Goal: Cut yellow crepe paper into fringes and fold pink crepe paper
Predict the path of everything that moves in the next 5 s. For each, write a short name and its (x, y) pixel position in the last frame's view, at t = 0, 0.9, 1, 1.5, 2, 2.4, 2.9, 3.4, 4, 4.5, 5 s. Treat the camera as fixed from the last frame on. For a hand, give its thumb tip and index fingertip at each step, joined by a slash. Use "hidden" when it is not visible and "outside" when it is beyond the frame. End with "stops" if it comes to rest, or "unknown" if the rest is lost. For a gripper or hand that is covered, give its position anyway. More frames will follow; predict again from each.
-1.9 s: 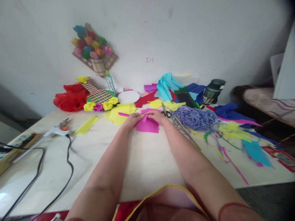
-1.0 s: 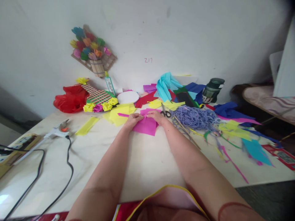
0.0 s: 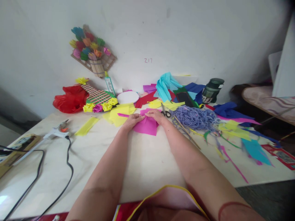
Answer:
left hand: (144, 118)/(142, 121) (142, 114)/(140, 117) (141, 113)/(139, 117) (140, 113)/(139, 116) (139, 113)/(138, 116) (139, 113)/(138, 116) (139, 113)/(138, 116) (140, 113)/(138, 117) stops
right hand: (146, 115)/(148, 117) (144, 117)/(144, 115) (144, 117)/(144, 116) (145, 114)/(147, 115) (146, 114)/(145, 114) (146, 115)/(143, 113) (146, 116)/(142, 115) (146, 114)/(143, 117) (144, 114)/(148, 118) stops

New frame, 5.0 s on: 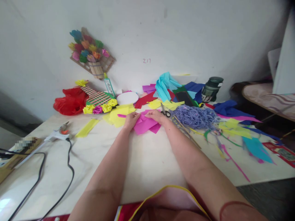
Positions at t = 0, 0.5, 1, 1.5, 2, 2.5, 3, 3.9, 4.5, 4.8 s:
pink crepe paper piece: (144, 124) (145, 125) (143, 122) (141, 118) (145, 115) (144, 119) stops
left hand: (141, 114)/(139, 117) (143, 115)/(141, 118) (138, 112)/(137, 116) (135, 110)/(133, 115) (138, 111)/(136, 113) (140, 111)/(138, 118) (139, 113)/(138, 117) stops
right hand: (145, 116)/(148, 118) (144, 117)/(147, 119) (146, 115)/(148, 117) (147, 108)/(147, 111) (145, 112)/(146, 109) (142, 118)/(143, 115) (144, 115)/(145, 115) (144, 116)/(146, 117) (145, 116)/(143, 112) (145, 116)/(142, 114)

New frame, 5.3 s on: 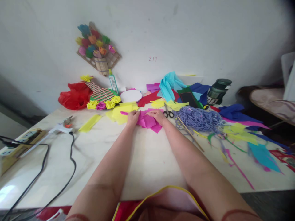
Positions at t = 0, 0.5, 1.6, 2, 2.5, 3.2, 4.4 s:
pink crepe paper piece: (146, 120) (146, 120) (147, 120) (146, 120) (146, 119) (145, 120) (139, 112)
left hand: (140, 112)/(140, 115) (139, 110)/(138, 115) (146, 113)/(143, 115) (142, 111)/(140, 114) (142, 110)/(140, 114) (144, 112)/(142, 115) (131, 106)/(132, 111)

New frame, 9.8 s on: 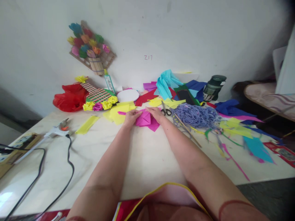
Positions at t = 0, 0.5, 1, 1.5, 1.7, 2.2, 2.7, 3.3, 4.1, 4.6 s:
pink crepe paper piece: (143, 118) (144, 118) (144, 118) (144, 118) (144, 117) (143, 116) (143, 113) (143, 115) (141, 114) (141, 113)
left hand: (143, 113)/(141, 114) (142, 112)/(140, 114) (142, 111)/(140, 113) (142, 111)/(140, 115) (142, 111)/(140, 113) (141, 111)/(139, 106) (141, 114)/(141, 109) stops
right hand: (146, 108)/(148, 114) (145, 111)/(149, 114) (144, 112)/(147, 113) (145, 110)/(149, 114) (146, 108)/(149, 112) (145, 113)/(144, 109) (145, 111)/(143, 106) (146, 113)/(144, 111) (145, 119)/(141, 116) (143, 116)/(144, 117)

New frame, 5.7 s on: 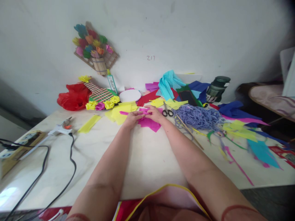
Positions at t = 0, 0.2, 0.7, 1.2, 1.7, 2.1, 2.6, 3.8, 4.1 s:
left hand: (144, 116)/(144, 113) (144, 116)/(144, 114) (144, 116)/(144, 114) (144, 116)/(144, 113) (145, 116)/(141, 105) (146, 117)/(141, 104) (145, 114)/(143, 113) (142, 111)/(140, 114) (142, 112)/(141, 114)
right hand: (145, 116)/(148, 117) (144, 117)/(147, 117) (146, 113)/(147, 109) (146, 115)/(148, 111) (147, 109)/(148, 112) (145, 114)/(149, 114) (147, 110)/(150, 111) (144, 114)/(146, 113) (144, 115)/(146, 114)

